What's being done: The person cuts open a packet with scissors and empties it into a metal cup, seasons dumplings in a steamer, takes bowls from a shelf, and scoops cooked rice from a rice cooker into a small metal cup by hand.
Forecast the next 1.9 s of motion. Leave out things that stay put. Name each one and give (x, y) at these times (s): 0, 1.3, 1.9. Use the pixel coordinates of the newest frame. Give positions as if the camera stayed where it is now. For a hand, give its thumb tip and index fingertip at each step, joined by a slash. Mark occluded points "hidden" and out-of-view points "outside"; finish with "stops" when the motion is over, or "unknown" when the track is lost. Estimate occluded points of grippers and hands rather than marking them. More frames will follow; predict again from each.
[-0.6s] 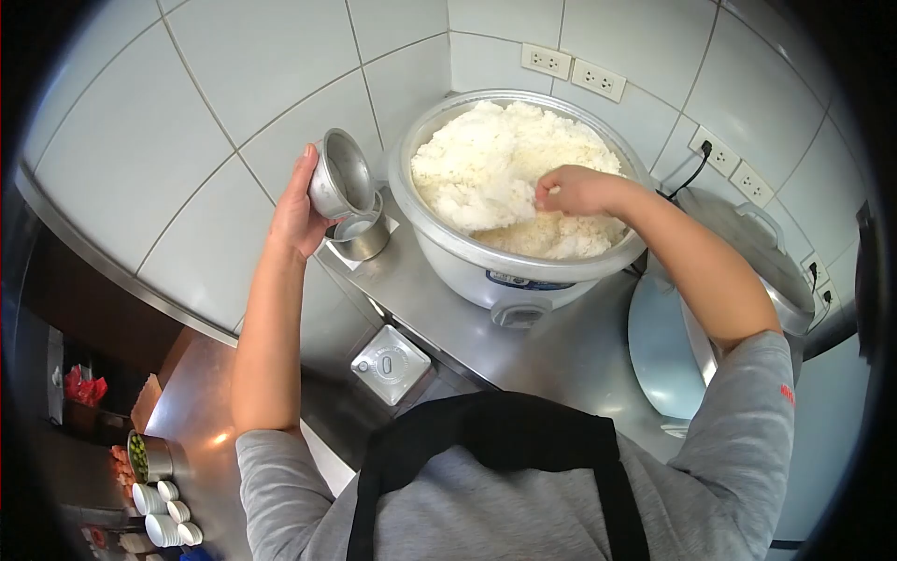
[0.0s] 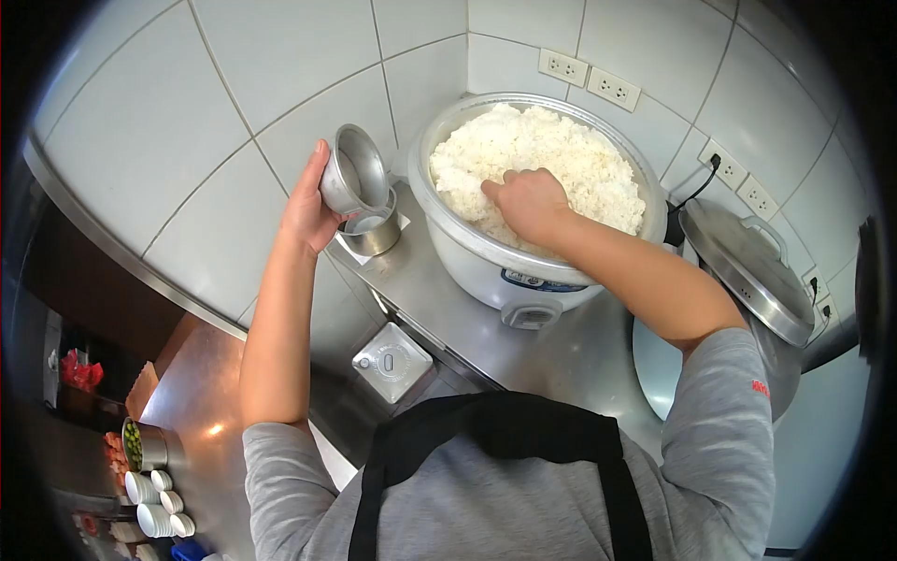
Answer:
small metal bowl: (355, 171) (524, 96) (519, 96)
translucent white rice paddle: hidden (582, 95) (556, 142)
left hand: (318, 140)/(353, 148) (484, 76)/(523, 83) (492, 62)/(511, 62)
right hand: (509, 201)/(501, 195) (597, 91)/(579, 73) (569, 141)/(557, 129)

